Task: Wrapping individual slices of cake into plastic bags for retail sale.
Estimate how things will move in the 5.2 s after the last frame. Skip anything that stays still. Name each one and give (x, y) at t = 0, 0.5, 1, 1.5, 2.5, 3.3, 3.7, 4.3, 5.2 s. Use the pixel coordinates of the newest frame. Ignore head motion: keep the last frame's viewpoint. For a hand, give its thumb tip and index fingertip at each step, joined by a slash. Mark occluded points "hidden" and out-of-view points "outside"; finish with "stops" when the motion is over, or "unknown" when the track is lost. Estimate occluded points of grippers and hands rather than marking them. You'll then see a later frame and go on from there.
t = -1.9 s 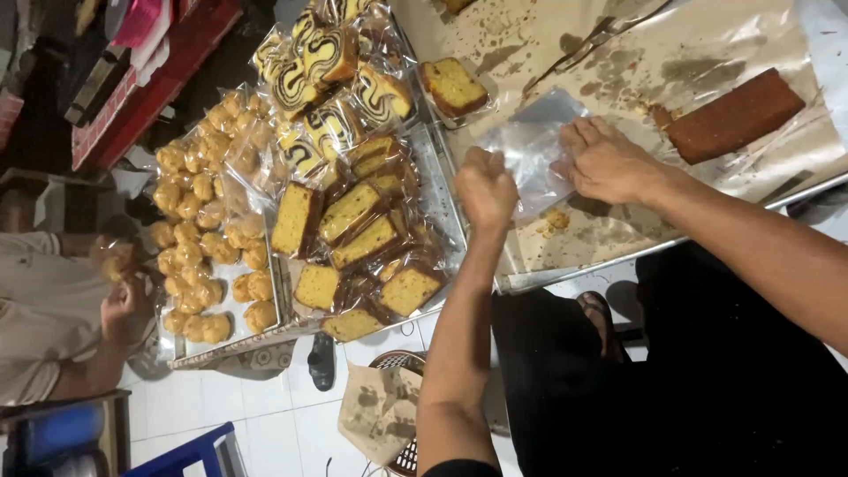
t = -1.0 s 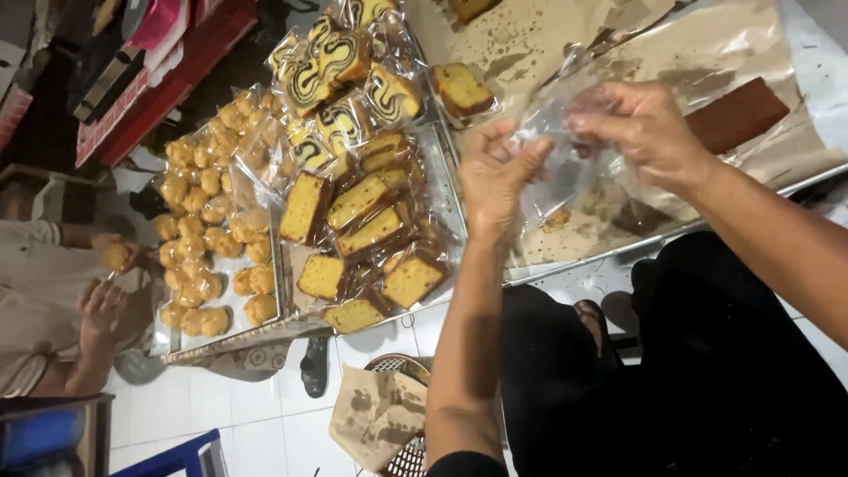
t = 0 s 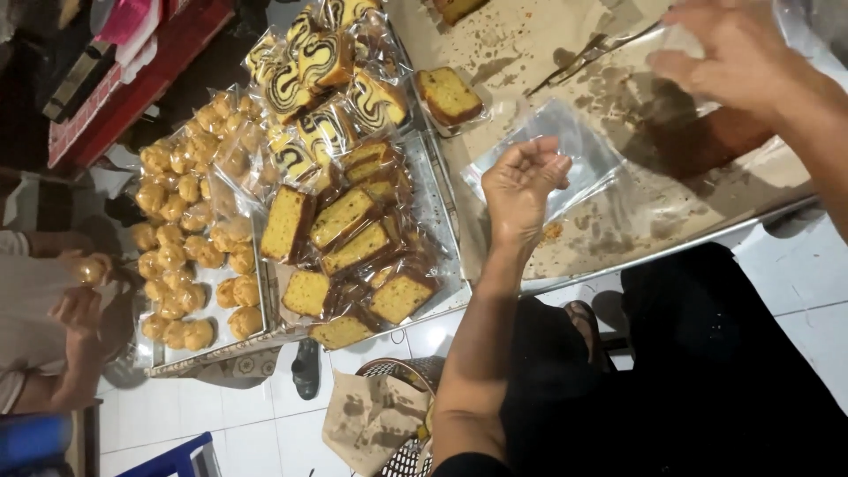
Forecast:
clear plastic cake bag: (563, 192) (600, 202) (636, 224) (645, 232) (603, 285) (552, 285) (519, 254) (478, 189) (455, 172)
clear plastic bag: (689, 73) (718, 50) stops
left hand: (563, 164)/(554, 145) (575, 170)/(581, 169) (601, 198)/(601, 199) (588, 222)/(588, 241) (627, 309)/(625, 315) (512, 303)/(461, 198) (523, 274)/(464, 165) (453, 185)/(430, 138) (450, 183)/(433, 127)
right hand: (665, 59)/(672, 21) (661, 129)/(653, 89) (647, 186)/(640, 174) (678, 185)/(677, 185) (619, 242)/(556, 229) (576, 357)/(517, 316) (557, 334)/(512, 308) (541, 92)/(517, 56) (490, 22)/(468, 1)

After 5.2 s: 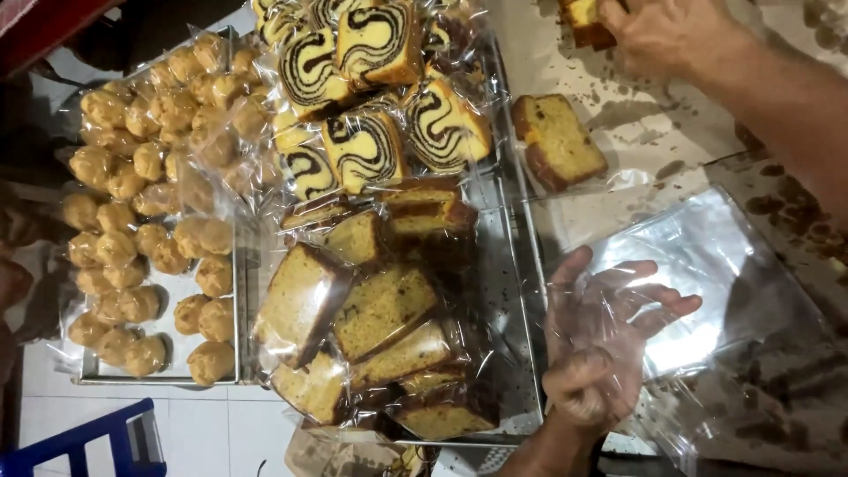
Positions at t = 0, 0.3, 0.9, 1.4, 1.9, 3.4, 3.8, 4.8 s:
yellow cake slice: (587, 19) (643, 28) outside outside outside outside outside outside
clear plastic cake bag: (623, 351) (613, 366) outside outside hidden hidden hidden outside
left hand: (612, 367)/(585, 247) (603, 350)/(564, 252) (565, 449)/(465, 347) outside unknown
right hand: (642, 42)/outside (663, 14)/(679, 0) outside outside outside outside outside outside

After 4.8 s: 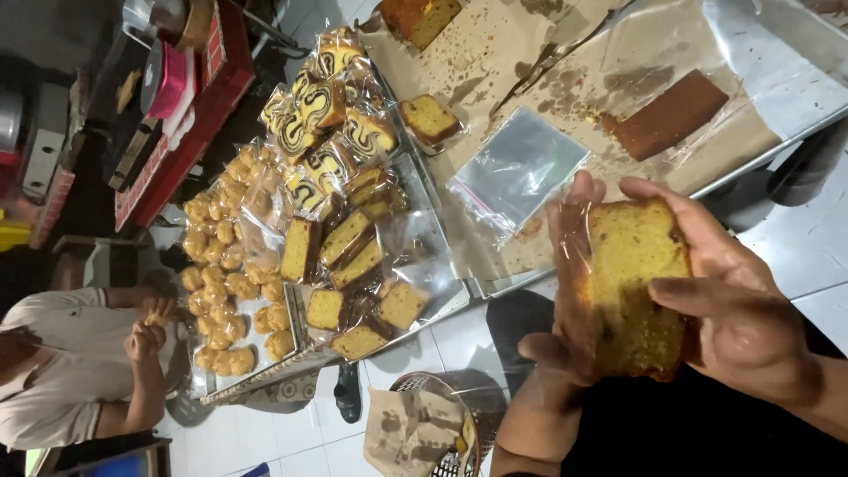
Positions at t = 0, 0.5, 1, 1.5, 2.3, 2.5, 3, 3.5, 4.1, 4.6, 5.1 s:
yellow cake slice: (629, 288) (595, 286) (595, 311) (637, 344) (683, 296) (689, 316) (687, 349) (695, 354) (685, 356) (687, 367) (681, 358)
clear plastic cake bag: (576, 291) (520, 331) (541, 367) (592, 416) (677, 331) (689, 356) (699, 372) (705, 374) (699, 375) (691, 378) (687, 377)
left hand: (530, 351)/(572, 192) (540, 318)/(557, 289) (460, 308)/(542, 306) (546, 356)/(593, 315) (631, 309)/(644, 274) (622, 278)/(655, 292) (652, 332)/(665, 329) (672, 364)/(674, 344) (650, 341)/(662, 342) (666, 365)/(666, 353) (661, 343)/(664, 350)
right hand: (657, 293)/(617, 184) (615, 271)/(567, 213) (594, 306)/(553, 241) (643, 337)/(575, 270) (722, 288)/(671, 250) (719, 311)/(678, 281) (729, 351)/(706, 320) (741, 354)/(721, 332) (723, 370)/(707, 342) (742, 387)/(719, 368) (716, 372)/(698, 346)

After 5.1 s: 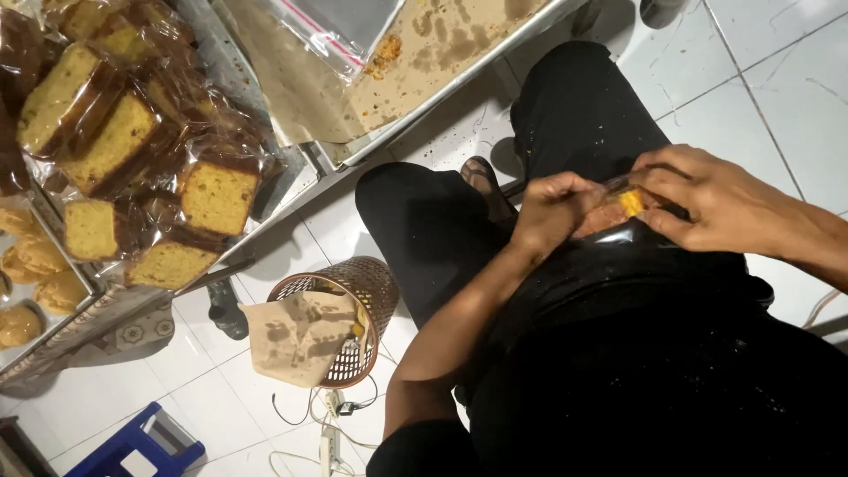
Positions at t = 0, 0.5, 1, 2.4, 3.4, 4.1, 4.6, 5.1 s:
yellow cake slice: (619, 208) (628, 194) (638, 197) (629, 216) (626, 156) (633, 152) (637, 152) (627, 161)
clear plastic cake bag: (625, 228) (635, 219) (638, 221) (629, 221) (629, 201) (645, 204) (645, 210) (642, 214)
left hand: (598, 195)/(601, 203) (595, 174)/(604, 173) (606, 177)/(612, 177) (591, 237)/(593, 205) (600, 175)/(614, 126) (642, 158)/(637, 161) (660, 164)/(655, 160) (664, 160)/(671, 173)
right hand: (656, 216)/(637, 190) (662, 208)/(647, 171) (652, 181)/(644, 181) (681, 191)/(679, 204) (675, 120)/(671, 144) (675, 153)/(652, 128) (671, 168)/(662, 164) (686, 179)/(674, 170)

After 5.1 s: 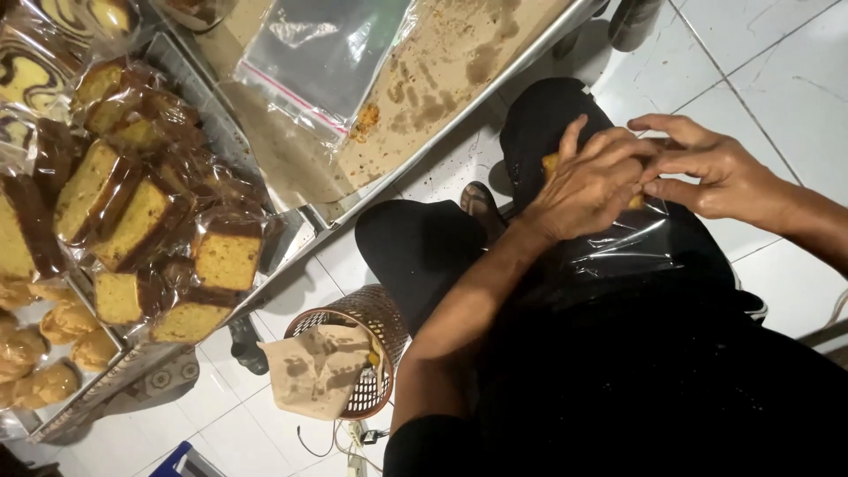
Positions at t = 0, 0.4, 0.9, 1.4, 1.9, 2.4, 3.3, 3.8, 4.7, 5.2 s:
yellow cake slice: (596, 180) (597, 183) (599, 185) (599, 186) (606, 194) (616, 201) (606, 203) (615, 221) (635, 232) (630, 253)
clear plastic cake bag: (616, 231) (615, 234) (614, 236) (625, 235) (631, 244) (637, 242) (619, 242) (618, 250) (632, 257) (630, 261)
left hand: (629, 179)/(641, 188) (634, 177)/(638, 171) (635, 177)/(642, 180) (568, 208)/(566, 201) (563, 221)/(562, 218) (563, 213)/(562, 216) (537, 190)/(544, 187) (548, 204)/(554, 197) (576, 227)/(580, 233) (565, 263)/(567, 253)
right hand: (656, 192)/(642, 186) (655, 181)/(645, 178) (661, 186)/(654, 187) (647, 181)/(645, 187) (652, 186)/(648, 190) (655, 189)/(653, 192) (661, 165)/(641, 148) (664, 190)/(648, 173) (696, 220)/(678, 219) (696, 233)/(700, 226)

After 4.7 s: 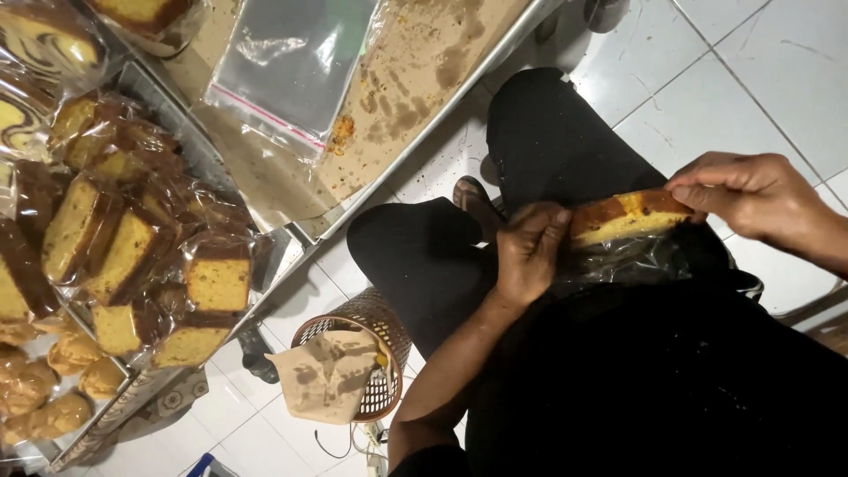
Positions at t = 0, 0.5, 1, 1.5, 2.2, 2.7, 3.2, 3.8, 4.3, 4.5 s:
yellow cake slice: (628, 216) (624, 238) (614, 264) (604, 221) (593, 174) (599, 194) (594, 191) (573, 174) (573, 176) (585, 184)
clear plastic cake bag: (627, 242) (624, 246) (614, 260) (598, 234) (587, 183) (600, 207) (599, 207) (583, 190) (581, 193) (578, 201)
left hand: (567, 217)/(571, 222) (558, 254)/(559, 244) (545, 276)/(543, 272) (541, 190)/(539, 207) (606, 197)/(604, 187) (610, 212)/(607, 214) (604, 212)/(627, 217) (609, 206)/(609, 198) (623, 190)/(615, 189) (562, 126)/(552, 110)
right hand: (690, 199)/(671, 200) (691, 213)/(694, 205) (694, 236)/(699, 235) (663, 194)/(668, 222) (638, 177)/(638, 184) (643, 171)/(647, 188) (647, 176)/(648, 191) (627, 169)/(627, 195) (652, 169)/(647, 186) (642, 177)/(648, 192)

